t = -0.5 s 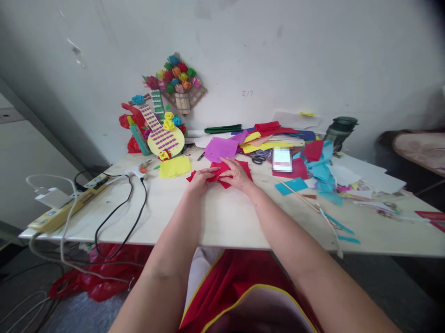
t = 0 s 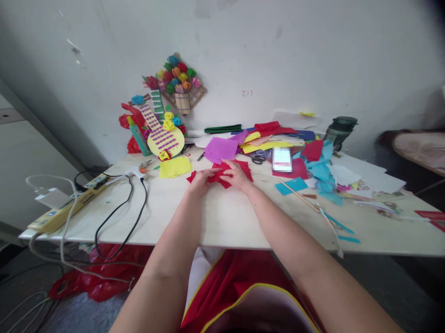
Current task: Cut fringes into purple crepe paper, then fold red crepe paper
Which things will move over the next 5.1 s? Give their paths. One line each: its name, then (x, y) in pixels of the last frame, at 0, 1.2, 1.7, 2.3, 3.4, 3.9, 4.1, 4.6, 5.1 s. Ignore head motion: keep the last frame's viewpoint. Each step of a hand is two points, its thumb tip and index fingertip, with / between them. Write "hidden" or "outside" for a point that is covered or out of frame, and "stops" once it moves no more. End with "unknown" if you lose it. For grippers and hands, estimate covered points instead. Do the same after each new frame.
left hand: (214, 175)/(219, 169) (219, 172)/(219, 169) (219, 171)/(219, 168) (219, 171)/(220, 167) (219, 170)/(216, 161) (225, 175)/(219, 179) (225, 175)/(218, 179) (225, 176)/(223, 175) (231, 177)/(230, 177)
right hand: (221, 176)/(222, 178) (229, 164)/(230, 164) (224, 171)/(230, 173) (223, 172)/(229, 174) (226, 172)/(238, 174) unknown

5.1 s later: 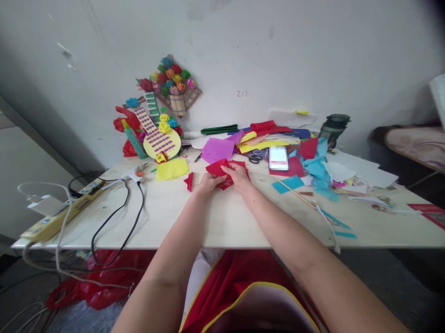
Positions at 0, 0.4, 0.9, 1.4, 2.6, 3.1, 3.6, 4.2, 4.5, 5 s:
left hand: (228, 177)/(228, 177) (225, 174)/(226, 177) (216, 168)/(216, 171) (222, 174)/(216, 176) (216, 175)/(217, 171) (215, 176)/(218, 174) (219, 178)/(220, 173) (221, 178)/(221, 174) (221, 178)/(221, 175) (224, 180)/(224, 175)
right hand: (222, 166)/(223, 167) (223, 166)/(226, 168) (224, 168)/(227, 169) (223, 167)/(226, 173) (223, 173)/(221, 170) (228, 174)/(223, 173) (227, 165)/(225, 172) (225, 167)/(227, 177) (231, 171)/(225, 172) (222, 178)/(228, 180)

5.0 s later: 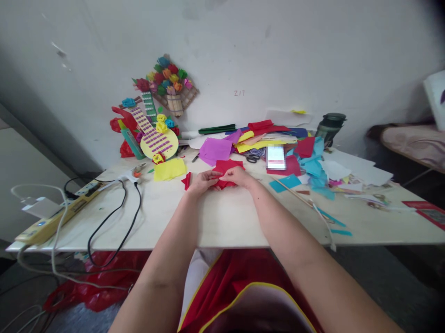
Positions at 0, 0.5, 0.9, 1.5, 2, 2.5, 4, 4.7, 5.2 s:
left hand: (221, 180)/(221, 175) (211, 166)/(217, 170) (218, 173)/(218, 173) (217, 173)/(217, 174) (213, 169)/(214, 169) (212, 175)/(215, 169) (218, 174)/(216, 176) (218, 177)/(215, 178) (218, 176)/(215, 180)

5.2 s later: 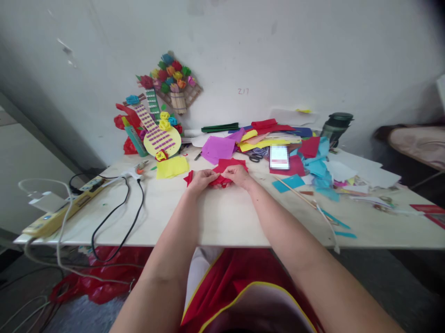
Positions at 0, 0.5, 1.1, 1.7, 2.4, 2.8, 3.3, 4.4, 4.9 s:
left hand: (221, 175)/(217, 178) (221, 176)/(218, 177) (219, 176)/(216, 175) (216, 175)/(216, 172) (213, 175)/(214, 172) (213, 176)/(215, 172) (213, 178)/(217, 172) (212, 166)/(211, 170) (205, 166)/(206, 168)

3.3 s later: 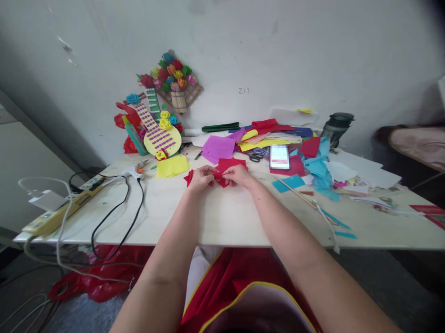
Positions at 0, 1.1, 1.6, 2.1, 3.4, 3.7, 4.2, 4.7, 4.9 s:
left hand: (213, 178)/(217, 172) (212, 165)/(211, 170) (205, 165)/(206, 168) (206, 167)/(207, 167) (215, 167)/(213, 172) (207, 165)/(210, 165) (208, 168)/(208, 163) (209, 164)/(211, 167) (214, 167)/(213, 171)

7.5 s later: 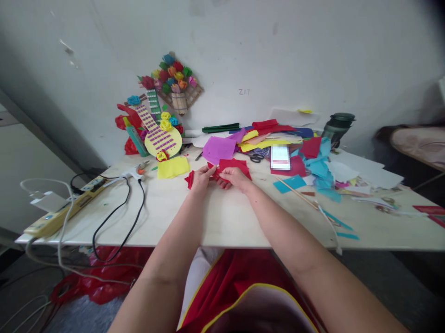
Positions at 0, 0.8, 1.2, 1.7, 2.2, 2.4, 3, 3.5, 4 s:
left hand: (217, 166)/(213, 173) (214, 164)/(213, 172) (216, 165)/(212, 173) (217, 166)/(214, 173) (219, 168)/(213, 175) (219, 168)/(214, 174) (214, 166)/(210, 169) (210, 162)/(208, 164) (216, 167)/(213, 171)

